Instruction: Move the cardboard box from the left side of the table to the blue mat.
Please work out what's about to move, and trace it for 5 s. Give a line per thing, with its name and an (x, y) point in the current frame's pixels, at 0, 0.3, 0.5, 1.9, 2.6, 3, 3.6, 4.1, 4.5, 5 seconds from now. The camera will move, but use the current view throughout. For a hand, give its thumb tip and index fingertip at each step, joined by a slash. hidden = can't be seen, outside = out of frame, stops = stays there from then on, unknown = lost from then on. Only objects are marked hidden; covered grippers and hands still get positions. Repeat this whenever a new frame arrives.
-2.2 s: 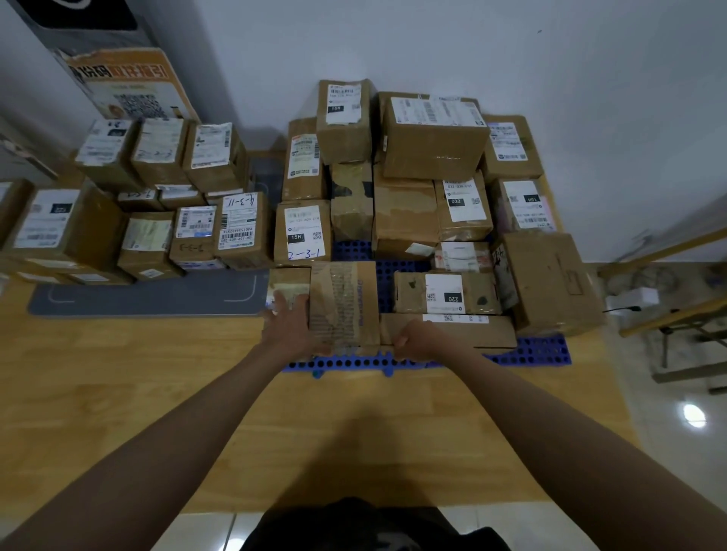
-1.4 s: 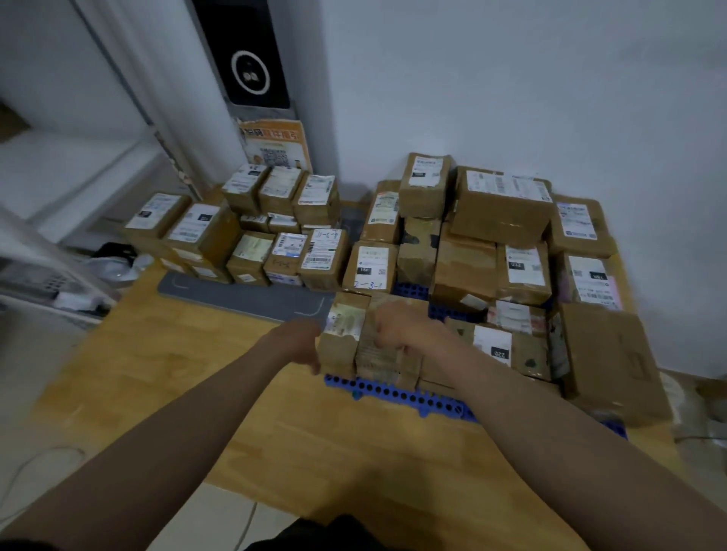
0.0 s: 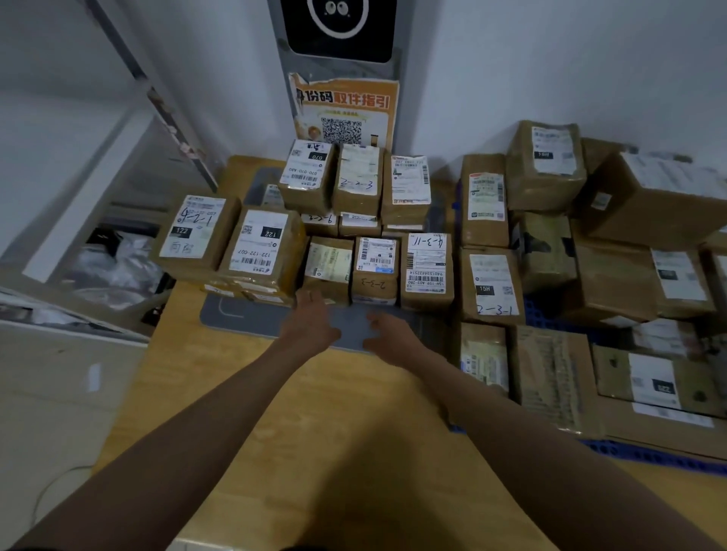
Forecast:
small cardboard box with yellowish label and small white sticker: (327, 270) (327, 270) (326, 274) (545, 270) (607, 272) (588, 280) (592, 281) (584, 280) (568, 289) (557, 306)
left hand: (337, 333)/(315, 297) (334, 325)/(314, 298) (331, 325)/(310, 299) (573, 329)/(539, 249) (636, 308)/(606, 264) (599, 310)/(581, 263) (593, 307)/(576, 258) (581, 310)/(568, 258) (557, 316)/(549, 273) (545, 327)/(531, 282)
right hand: (363, 342)/(370, 318) (339, 319)/(348, 295) (342, 318)/(352, 297) (591, 332)/(585, 286) (640, 305)/(644, 289) (625, 309)/(615, 297) (603, 308)/(618, 299) (593, 309)/(596, 297) (583, 320)/(587, 306) (583, 329)/(587, 328)

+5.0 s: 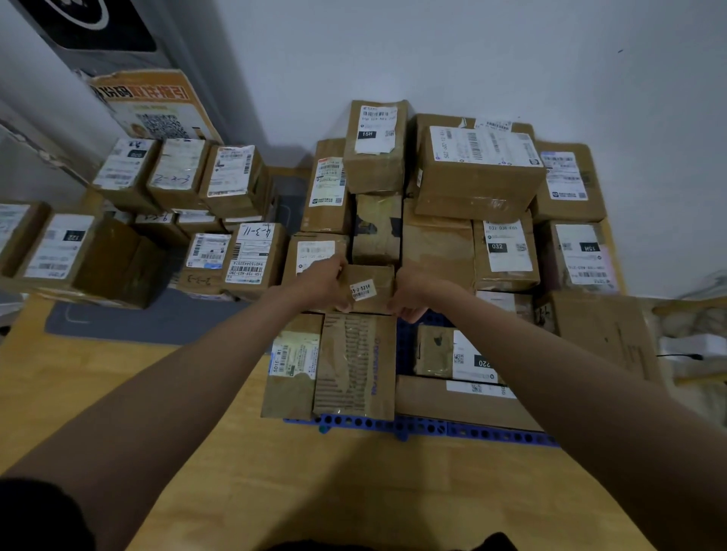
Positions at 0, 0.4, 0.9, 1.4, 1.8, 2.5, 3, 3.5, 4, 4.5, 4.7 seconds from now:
yellow-taped cardboard box with 122 label: (78, 253) (78, 253) (78, 253) (78, 253) (78, 253) (78, 253) (78, 253) (77, 251) (69, 257) (81, 272) (80, 285)
left hand: (351, 311)/(349, 266) (356, 317)/(318, 263) (340, 324)/(324, 267) (317, 337)/(307, 297) (210, 393)/(199, 362) (61, 337)/(65, 321) (17, 292)/(18, 269) (35, 301)/(40, 274) (28, 304)/(20, 267) (30, 329)/(33, 286) (30, 332)/(24, 295)
right hand: (390, 310)/(393, 309) (388, 314)/(398, 298) (396, 317)/(404, 297) (374, 320)/(374, 301) (274, 385)/(274, 350) (127, 355)/(147, 339) (57, 282)/(74, 290) (67, 280)/(93, 267) (32, 305)/(89, 266) (40, 320)/(126, 276) (58, 340)/(119, 278)

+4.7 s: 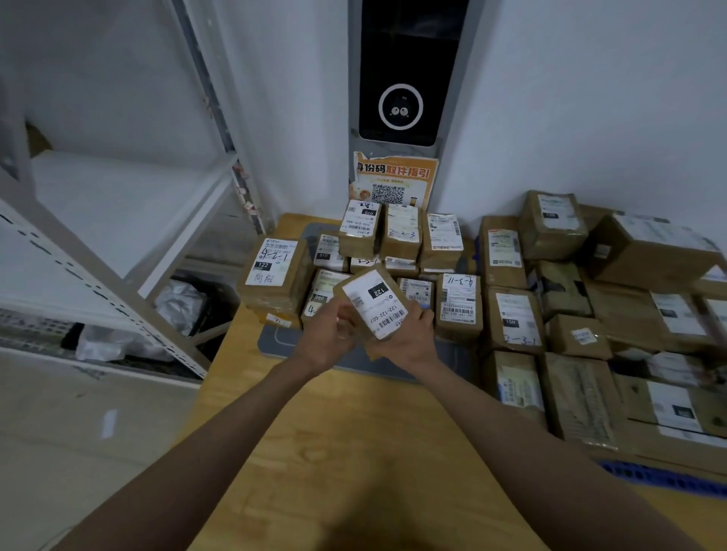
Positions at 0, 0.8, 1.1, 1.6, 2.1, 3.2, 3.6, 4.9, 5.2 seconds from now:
yellow-taped cardboard box with 122 label: (373, 307) (475, 333) (503, 320) (553, 278) (563, 257) (569, 256) stops
left hand: (356, 339)/(355, 308) (462, 365)/(450, 311) (496, 347)/(475, 300) (550, 301)/(543, 267) (559, 271)/(544, 247) (544, 302)/(534, 277) (476, 319)/(463, 298) (432, 281)/(422, 261) (418, 276)/(411, 262)
right hand: (365, 349)/(403, 304) (484, 367)/(523, 324) (526, 347)/(544, 316) (570, 302)/(584, 277) (588, 278)/(607, 258) (601, 302)/(616, 303) (558, 319)/(574, 313) (442, 262)/(462, 239) (424, 249)/(452, 231)

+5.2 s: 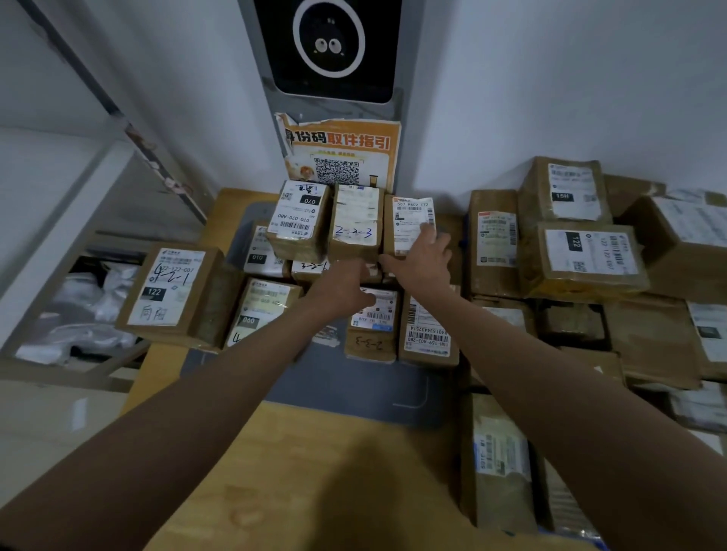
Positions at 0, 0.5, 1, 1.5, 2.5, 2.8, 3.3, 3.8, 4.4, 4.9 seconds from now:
cardboard box with red-trimmed white label: (411, 231) (439, 232) (459, 234) (523, 406) outside outside outside outside outside outside
cardboard box marked 2-2-3: (356, 222) (357, 218) (362, 213) (405, 346) (711, 537) outside outside outside outside (694, 312)
left hand: (373, 297)/(365, 274) (380, 244)/(341, 214) (391, 248)/(346, 210) (428, 415)/(383, 335) outside outside outside outside outside outside/(684, 305)
right hand: (381, 256)/(422, 227) (418, 255)/(460, 238) (440, 269)/(485, 239) (502, 485)/(600, 419) outside outside outside outside outside outside

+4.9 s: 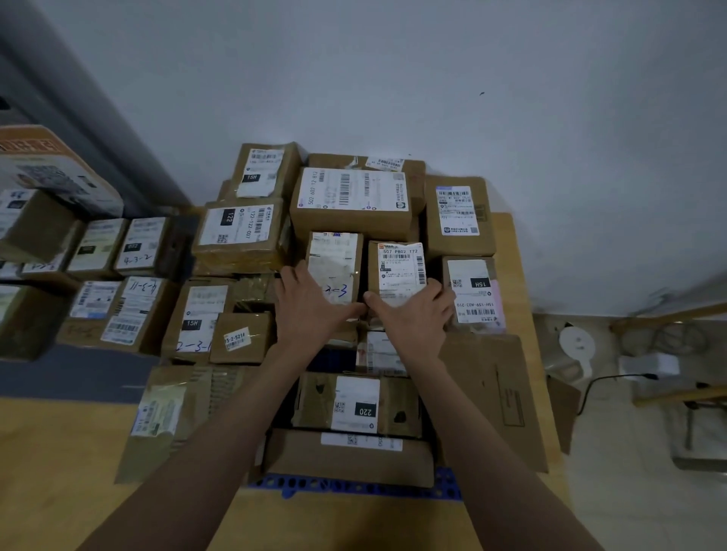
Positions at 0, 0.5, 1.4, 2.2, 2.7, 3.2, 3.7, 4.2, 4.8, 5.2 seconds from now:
cardboard box with blue-and-white label: (91, 311) (91, 311) (91, 311) (91, 311) (91, 311) (85, 318) (52, 336) outside outside (21, 357)
cardboard box marked 4-3-11: (136, 316) (136, 316) (136, 316) (136, 316) (131, 312) (149, 309) (132, 321) (85, 325) (22, 356) (65, 399)
left hand: (367, 305)/(306, 263) (355, 317)/(291, 261) (134, 473)/(105, 427) (46, 416)/(48, 387) (67, 355)/(75, 317) (91, 346)/(62, 326) (58, 371)/(24, 351) outside outside (11, 429)/outside
right hand: (366, 294)/(426, 284) (384, 296)/(440, 290) (252, 443)/(244, 384) (101, 409)/(131, 371) (71, 344)/(109, 307) (90, 333)/(135, 303) (83, 365)/(116, 317) (46, 373)/(87, 317) outside/(47, 333) (21, 460)/(104, 370)

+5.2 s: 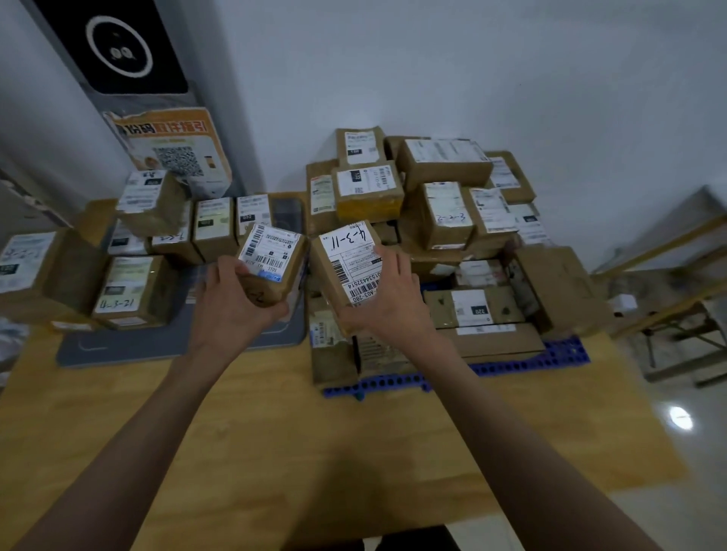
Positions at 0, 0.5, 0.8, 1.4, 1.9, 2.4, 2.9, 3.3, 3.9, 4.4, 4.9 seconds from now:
cardboard box with blue-and-white label: (273, 262) (390, 261) (472, 268) (471, 249) (429, 237) (461, 229) (530, 251) (491, 277) (489, 276) (508, 276) (526, 275)
cardboard box marked 4-3-11: (351, 267) (473, 270) (551, 273) (527, 277) (465, 268) (470, 268) (470, 268) (453, 266) (456, 262) (465, 267) (477, 282)
left hand: (289, 308)/(248, 274) (408, 302)/(367, 274) (490, 304)/(451, 279) (489, 281)/(449, 259) (447, 268)/(405, 250) (482, 259)/(430, 243) (553, 290)/(503, 257) (462, 307)/(458, 258) (455, 299)/(461, 250) (458, 299)/(453, 256) (428, 352)/(415, 321)
right hand: (332, 309)/(374, 246) (467, 312)/(489, 246) (542, 309)/(558, 252) (507, 309)/(524, 265) (437, 299)/(466, 261) (474, 269)/(475, 257) (539, 260)/(541, 260) (503, 277)/(508, 282) (488, 301)/(489, 280) (517, 287)/(507, 268) (507, 312)/(492, 298)

